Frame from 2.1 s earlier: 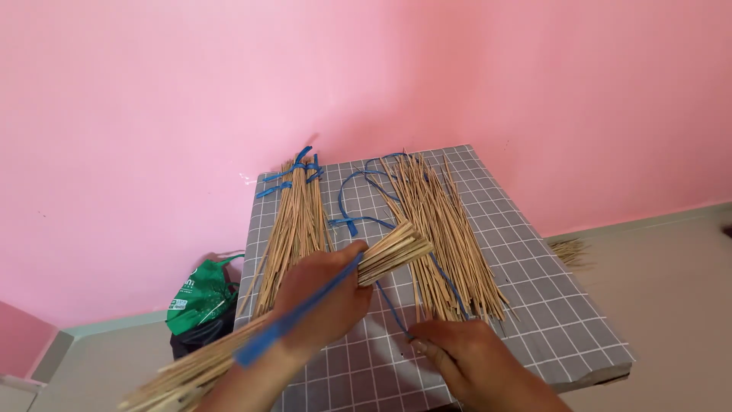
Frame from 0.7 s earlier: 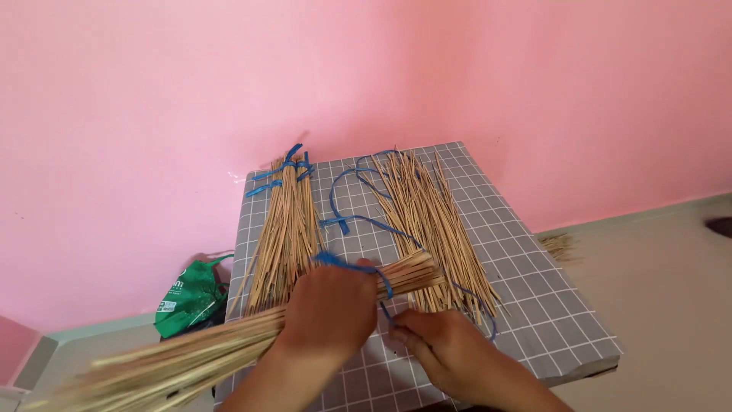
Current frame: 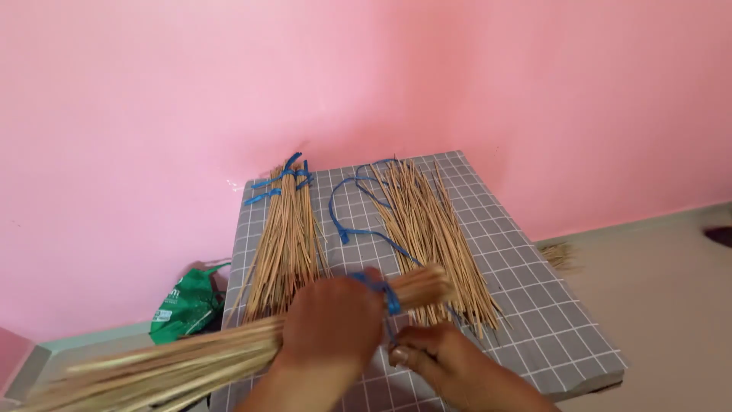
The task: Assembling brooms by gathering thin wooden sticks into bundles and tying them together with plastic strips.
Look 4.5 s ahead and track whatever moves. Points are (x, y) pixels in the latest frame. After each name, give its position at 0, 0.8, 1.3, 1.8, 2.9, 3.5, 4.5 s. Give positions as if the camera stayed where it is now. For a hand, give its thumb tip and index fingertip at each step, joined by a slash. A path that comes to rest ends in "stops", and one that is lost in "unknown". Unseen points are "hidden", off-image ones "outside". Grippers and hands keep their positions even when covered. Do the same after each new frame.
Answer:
bundle of thin wooden sticks: (246, 347) (269, 373) (239, 332) (254, 336) (324, 345) (336, 377) (355, 360)
blue plastic strip: (390, 299) (446, 356) (419, 339) (421, 364) (387, 297) (345, 280) (368, 273)
left hand: (360, 299)/(361, 289) (416, 336)/(417, 314) (399, 336)/(394, 331) (400, 367)/(399, 362) (377, 314)/(379, 299) (353, 291)/(353, 283) (364, 281)/(369, 283)
right hand: (396, 358)/(402, 373) (429, 305)/(426, 314) (451, 336)/(453, 335) (456, 322)/(447, 329) (416, 322)/(421, 340) (361, 280)/(354, 284) (376, 280)/(372, 279)

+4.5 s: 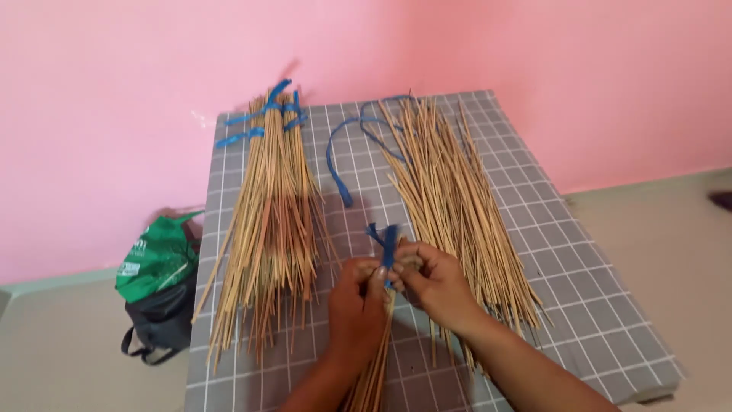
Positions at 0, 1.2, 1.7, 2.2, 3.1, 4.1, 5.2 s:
bundle of thin wooden sticks: (371, 375) (370, 372) (364, 372) (372, 366) (382, 365) (375, 289) (418, 275)
blue plastic strip: (388, 261) (387, 289) (383, 289) (393, 285) (407, 281) (386, 188) (446, 153)
left hand: (384, 273)/(389, 275) (385, 280)/(384, 294) (376, 275)/(385, 294) (358, 267)/(370, 293) (400, 295)/(402, 282) (396, 314)/(387, 272) (422, 343)/(424, 299)
right hand: (396, 268)/(392, 267) (395, 281)/(387, 249) (381, 303)/(379, 273) (432, 286)/(453, 312) (454, 256)/(438, 283) (406, 278)/(404, 228) (448, 253)/(436, 207)

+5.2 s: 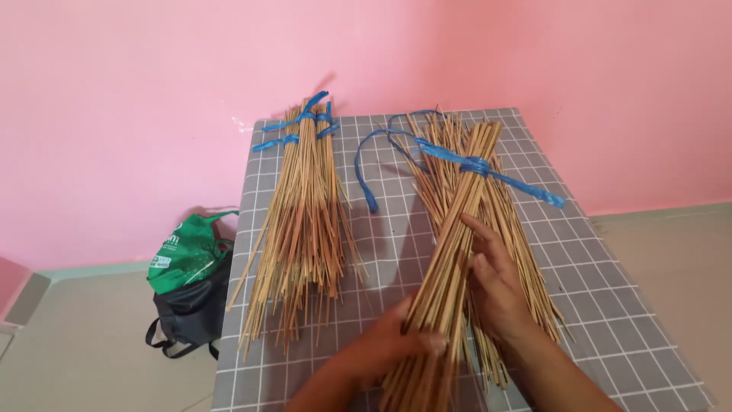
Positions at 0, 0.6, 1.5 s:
bundle of thin wooden sticks: (444, 280) (393, 274) (349, 216)
blue plastic strip: (476, 166) (377, 151) (351, 132)
left hand: (447, 344)/(448, 305) (411, 296)/(403, 271) (360, 208)/(330, 172)
right hand: (475, 259)/(462, 217) (434, 279)/(452, 217) (451, 261)/(452, 222)

